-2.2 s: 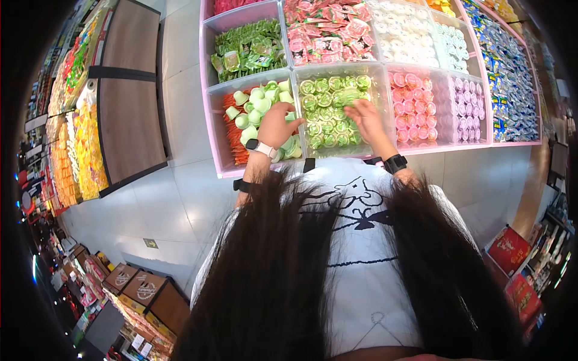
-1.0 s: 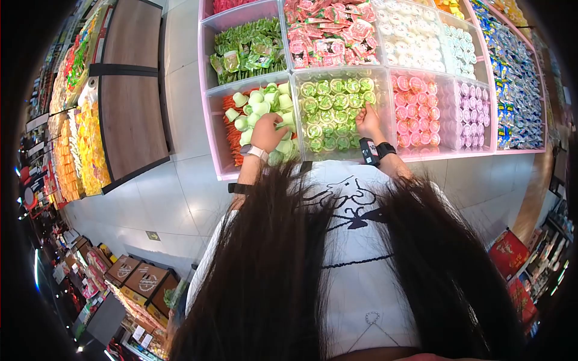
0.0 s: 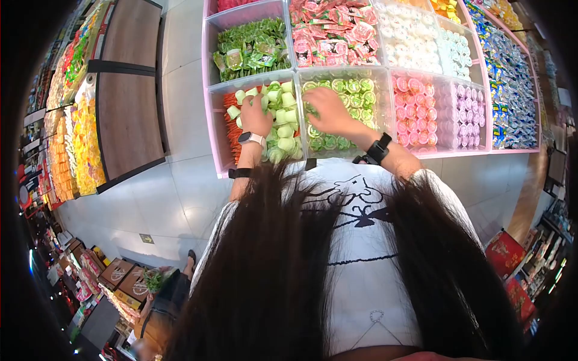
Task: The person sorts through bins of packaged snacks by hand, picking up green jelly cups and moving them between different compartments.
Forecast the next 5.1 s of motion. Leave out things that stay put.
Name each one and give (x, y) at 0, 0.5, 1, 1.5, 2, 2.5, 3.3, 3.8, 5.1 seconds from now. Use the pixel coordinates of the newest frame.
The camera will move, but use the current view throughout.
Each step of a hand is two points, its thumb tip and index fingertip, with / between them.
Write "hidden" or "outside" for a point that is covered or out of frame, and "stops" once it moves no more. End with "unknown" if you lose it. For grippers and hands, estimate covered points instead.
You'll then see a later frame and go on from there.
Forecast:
green jelly cup: hidden (251, 91) (301, 106) (312, 102) (311, 102) (314, 117) stops
green jelly cup: (288, 99) (287, 98) (337, 109) (334, 113) (332, 115) stops
left hand: (268, 111)/(261, 95) (270, 104)/(258, 93) (307, 115)/(307, 100) (324, 117)/(323, 112) (319, 115)/(319, 108) (273, 120)/(269, 114) (284, 124)/(280, 120) (284, 125)/(278, 121) (267, 104)/(260, 98)
right hand: (311, 113)/(310, 103) (297, 119)/(293, 111) (338, 103)/(335, 107) (328, 111)/(332, 119) (327, 116)/(332, 119) (326, 117)/(332, 129) (319, 112)/(321, 128) (311, 122)/(307, 129) (294, 105)/(292, 98)

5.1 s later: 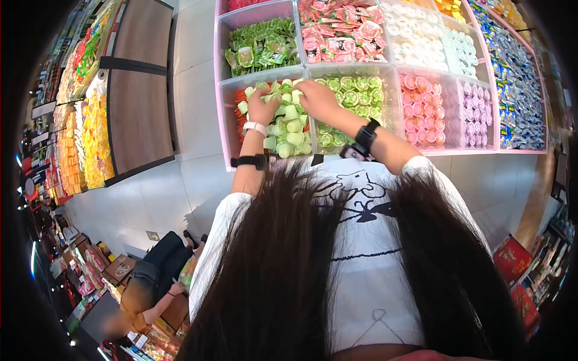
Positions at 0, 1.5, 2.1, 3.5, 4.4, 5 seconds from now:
green jelly cup: (267, 97) (354, 115) stops
green jelly cup: (297, 96) (366, 112) stops
green jelly cup: hidden (295, 97) (295, 97) (298, 94) (381, 109) (378, 109)
left hand: (277, 100)/(270, 94) (349, 118)/(351, 119) (348, 116)/(353, 120) (304, 97)/(294, 86) (348, 116)/(339, 112) (346, 119)/(339, 119)
right hand: (303, 99)/(301, 93) (369, 118)/(370, 117) (367, 115)/(367, 116) (367, 117)/(366, 118) (379, 109)/(375, 111) (377, 109)/(375, 113)

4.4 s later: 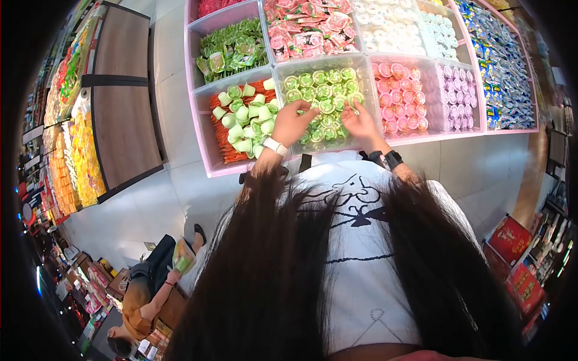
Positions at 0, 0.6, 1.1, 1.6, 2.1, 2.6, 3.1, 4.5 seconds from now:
green jelly cup: (235, 92) (235, 92) (235, 92) (235, 92) (234, 90) (285, 108) (299, 114) (297, 117)
green jelly cup: (248, 89) (248, 89) (248, 89) (248, 89) (249, 89) (296, 116) (322, 127) (309, 134)
left hand: (318, 111)/(310, 109) (316, 115)/(310, 115) (304, 111)/(301, 110) (237, 109)/(226, 99) (256, 94)/(242, 89) (301, 128)/(295, 107) (307, 136)/(305, 122) (302, 117)/(298, 114)
right hand: (354, 100)/(350, 103) (353, 100)/(352, 105) (354, 99)/(352, 105) (352, 107)/(348, 118) (350, 114)/(346, 117) (296, 116)/(293, 113) (319, 136)/(320, 130) (312, 136)/(310, 132)

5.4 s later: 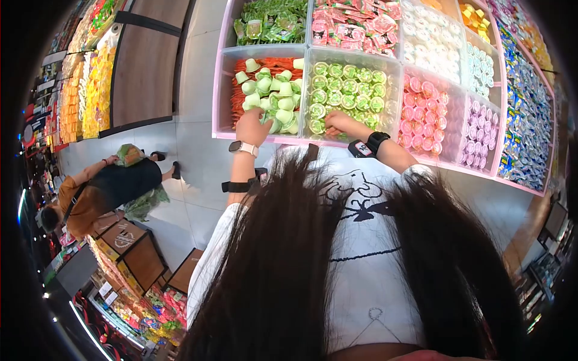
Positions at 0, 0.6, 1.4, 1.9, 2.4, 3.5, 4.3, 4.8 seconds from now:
green jelly cup: hidden hidden (266, 94) (319, 108) (333, 114) stops
left hand: (269, 120)/(261, 112) (265, 123)/(257, 117) (269, 107)/(270, 94) (315, 116)/(316, 94) (292, 116)/(288, 103) (287, 121)/(283, 112) (291, 120)/(287, 111) (291, 120)/(288, 111)
right hand: (324, 124)/(324, 122) (318, 123)/(325, 126) (325, 126)/(330, 128) (315, 107)/(311, 102) (334, 116)/(333, 122) (325, 128)/(327, 133) (322, 130)/(325, 133) (323, 132)/(326, 134)

